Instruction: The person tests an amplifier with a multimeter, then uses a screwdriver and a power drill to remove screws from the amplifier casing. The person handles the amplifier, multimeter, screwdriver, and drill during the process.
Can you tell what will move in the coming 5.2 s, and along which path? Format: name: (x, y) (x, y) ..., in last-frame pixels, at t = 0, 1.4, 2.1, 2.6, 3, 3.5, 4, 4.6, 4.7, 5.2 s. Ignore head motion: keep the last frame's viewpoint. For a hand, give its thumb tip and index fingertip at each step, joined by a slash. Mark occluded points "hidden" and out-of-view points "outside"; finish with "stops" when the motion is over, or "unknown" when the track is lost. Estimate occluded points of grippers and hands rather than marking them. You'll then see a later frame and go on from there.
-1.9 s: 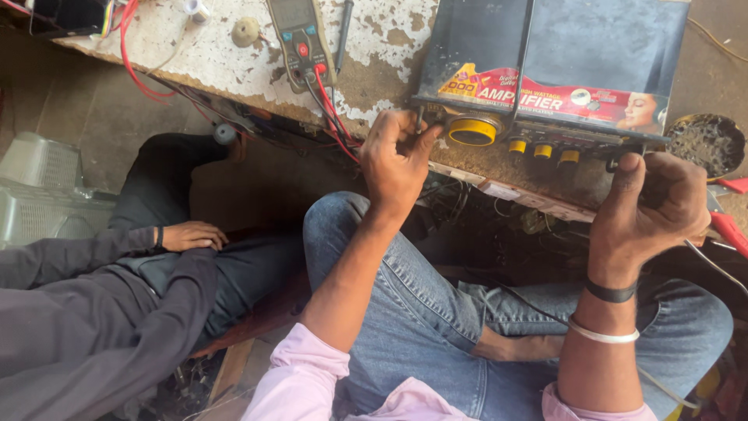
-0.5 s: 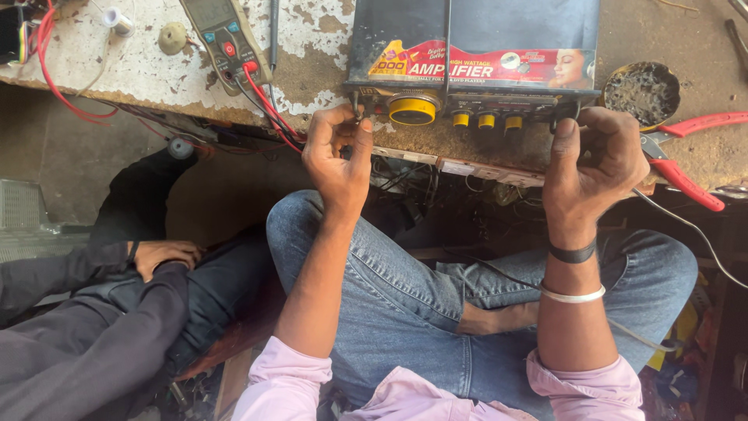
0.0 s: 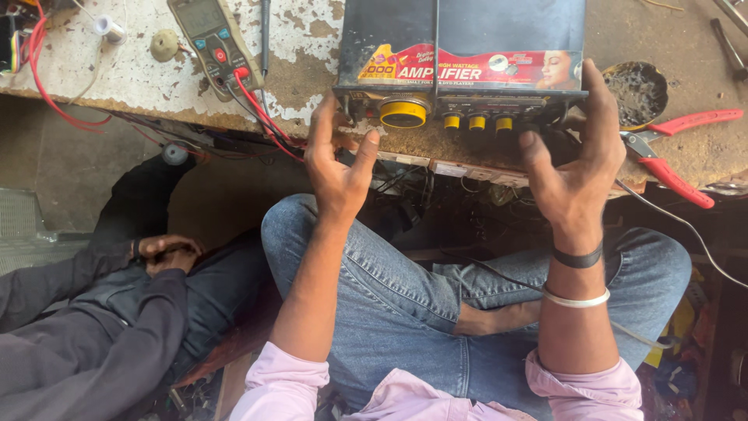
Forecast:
black amplifier with yellow knobs: (462, 49) (478, 37) (425, 46) (425, 38) (446, 37) (439, 57) (433, 46) (451, 162) (444, 178) (445, 232)
gray power cord: (690, 232) (690, 232) (690, 232) outside (707, 238) outside outside outside outside (481, 31)
left hand: (376, 130)/(327, 86) (374, 132)/(339, 86) (385, 145)/(358, 111) (390, 139)/(361, 104) (379, 132)/(354, 103) (332, 60)/(329, 52) (255, 38)/(292, 37) (313, 52)/(339, 65) (336, 70)/(350, 79) (346, 80)/(362, 90)
right hand: (533, 129)/(600, 72) (543, 147)/(584, 71) (646, 194)/(690, 135) outside outside (567, 228)/(580, 178) (457, 131)/(473, 80) (474, 99)/(460, 12) (483, 109)/(457, 47) (531, 43)/(514, 49)

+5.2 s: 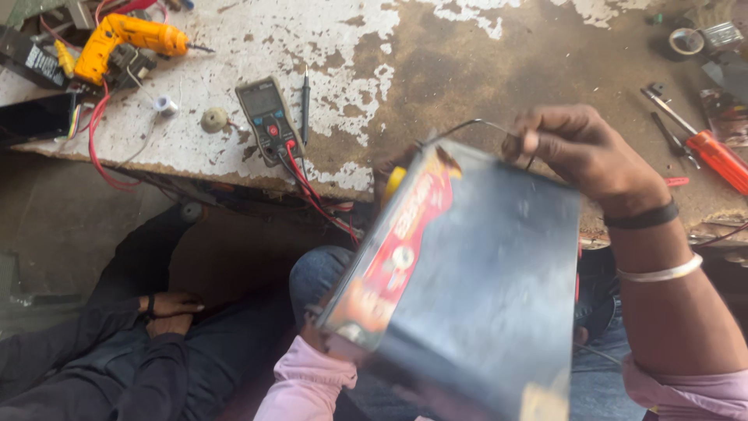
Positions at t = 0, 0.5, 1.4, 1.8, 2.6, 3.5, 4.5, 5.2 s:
black amplifier with yellow knobs: (462, 281) (447, 261) (460, 162) (445, 163) (454, 107) (434, 143) (427, 120) (440, 85)
orange-handled screwdriver: (705, 144) (705, 144) (705, 144) (705, 144) (705, 144) (705, 144) outside (538, 234)
gray power cord: (497, 126) (511, 156) (538, 210) stops
left hand: (383, 155)/(394, 162) (380, 147)/(400, 159) (348, 128)/(354, 115) (358, 116)/(358, 92) (516, 238)/(508, 198) (532, 265)/(537, 229) (443, 196)/(402, 154) (494, 184)/(448, 136)
right hand: (532, 133)/(516, 135) (548, 208)/(526, 179) (511, 243)/(595, 176) (502, 245)/(545, 200) (476, 206)/(538, 158) (663, 208)/(710, 161) outside (572, 275)/(551, 248)

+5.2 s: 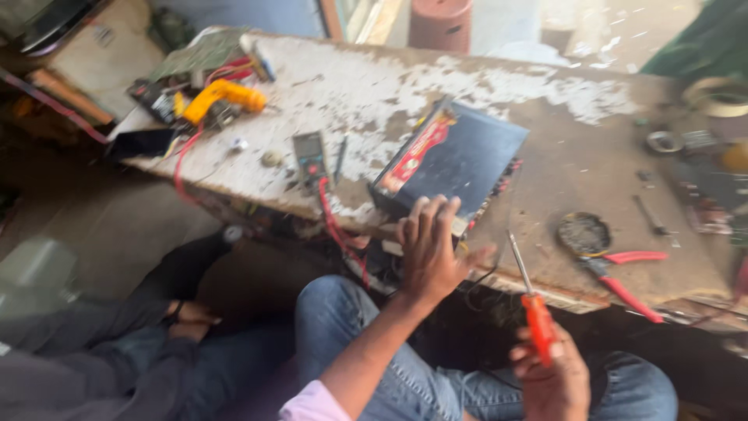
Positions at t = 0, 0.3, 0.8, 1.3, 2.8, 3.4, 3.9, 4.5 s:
black amplifier with yellow knobs: (450, 164) (462, 165) (492, 194) (492, 197) (491, 194) (476, 202) (472, 181) (470, 171)
orange-handled screwdriver: (533, 306) (520, 340) (551, 358) (567, 352) (599, 344) (571, 344) (595, 336) (578, 317)
left hand: (484, 246)/(447, 200) (432, 197)/(391, 169) (499, 268)/(464, 224) (499, 274)/(466, 228) (489, 273)/(465, 230) (561, 265)/(571, 260) (544, 231)/(567, 221) (545, 224)/(560, 216)
right hand: (559, 347)/(543, 321) (531, 379)/(509, 345) (558, 384)/(544, 353) (585, 377)/(562, 348) (590, 372)/(618, 346) (586, 348)/(604, 341) (604, 357)/(605, 342) (590, 337)/(585, 320)

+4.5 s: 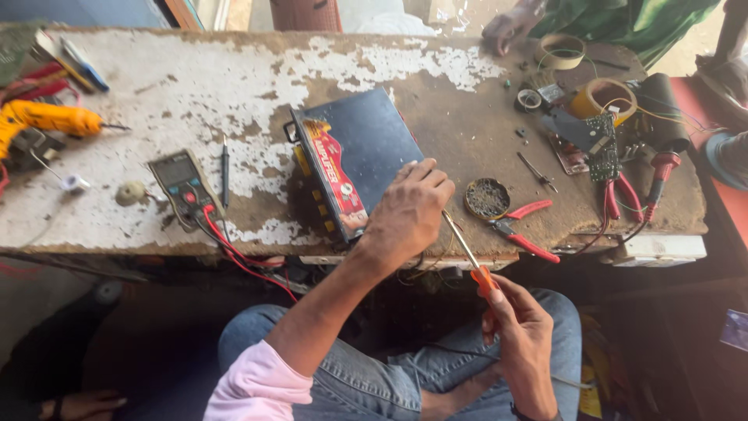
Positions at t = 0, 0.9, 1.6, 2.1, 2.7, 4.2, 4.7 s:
black amplifier with yellow knobs: (356, 161) (357, 163) (359, 161) (359, 162) (355, 158) (371, 156) (371, 156)
orange-handled screwdriver: (482, 276) (486, 268) (490, 267) (483, 268) (482, 268) (573, 251) (526, 268)
left hand: (435, 201)/(447, 190) (436, 205)/(450, 194) (439, 204)/(453, 194) (435, 201)/(449, 192) (441, 202)/(446, 198) (483, 155)/(484, 155) (430, 188)/(423, 151)
right hand: (494, 292)/(487, 277) (492, 285)/(505, 275) (506, 279)/(513, 278) (491, 288)/(502, 274) (484, 285)/(498, 275) (580, 268)/(580, 261) (620, 186)/(620, 167)

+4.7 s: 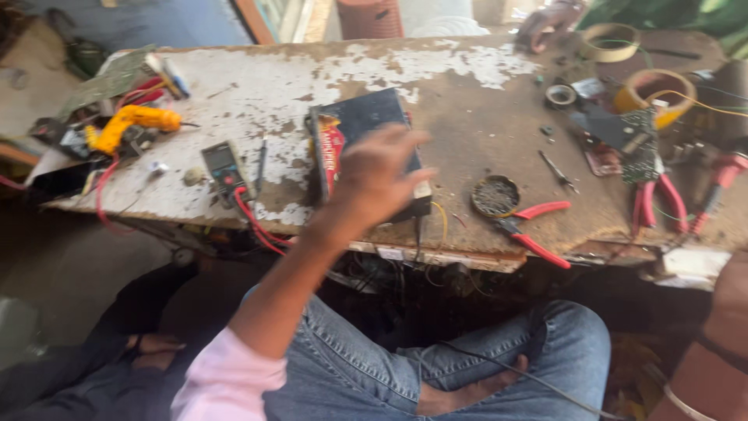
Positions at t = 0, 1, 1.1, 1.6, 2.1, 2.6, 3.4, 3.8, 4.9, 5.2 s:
black amplifier with yellow knobs: (368, 146) (377, 156) (378, 158) (378, 157) (379, 155) (375, 151) (378, 157) (377, 153) (379, 160) (364, 163)
orange-handled screwdriver: (535, 274) (449, 295) (448, 297) (447, 296) (447, 294) (446, 288) (454, 286) (454, 285) (491, 316) (507, 362)
left hand: (423, 179)/(416, 141) (421, 231)/(396, 179) (422, 232)/(396, 179) (419, 232)/(396, 179) (419, 231)/(394, 178) (418, 229)/(393, 175) (420, 228)/(394, 176) (422, 226)/(395, 175) (424, 226)/(427, 215) (454, 234)/(458, 225)
right hand: (630, 183)/(637, 162) (457, 317)/(456, 290) (457, 317)/(456, 290) (457, 316)/(451, 290) (460, 312)/(449, 287) (452, 302)/(454, 287) (458, 297)/(465, 290) (458, 292)/(464, 290) (495, 303)/(495, 294) (514, 361)/(511, 350)

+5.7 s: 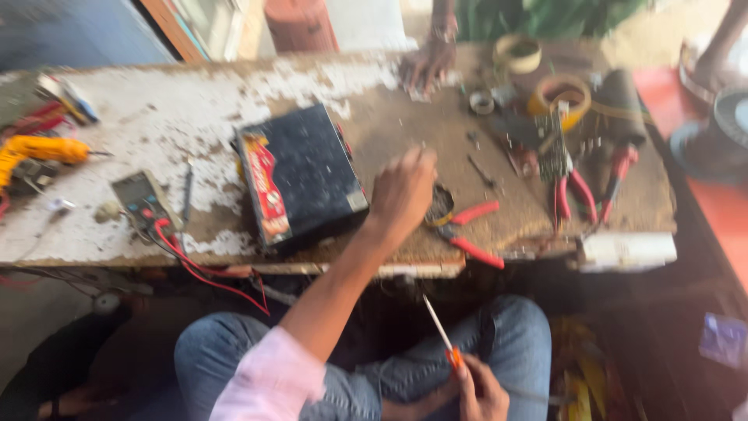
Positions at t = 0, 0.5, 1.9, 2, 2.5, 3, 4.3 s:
black amplifier with yellow knobs: (300, 178) (299, 177) (322, 172) (323, 175) (326, 184) (326, 189) (328, 191)
orange-handled screwdriver: (455, 357) (398, 335) (364, 307) (372, 309) (413, 314) (407, 312) (396, 337)
left hand: (430, 174)/(427, 168) (283, 256)/(245, 231) (314, 258)/(287, 260) (321, 262)/(296, 265) (344, 269)/(324, 270) (342, 285)/(343, 277) (334, 277)/(348, 274)
right hand: (464, 366)/(463, 356) (407, 351)/(400, 328) (356, 321)/(363, 300) (373, 319)/(385, 294) (430, 313)/(425, 320) (424, 330)/(430, 318) (402, 365)/(416, 345)

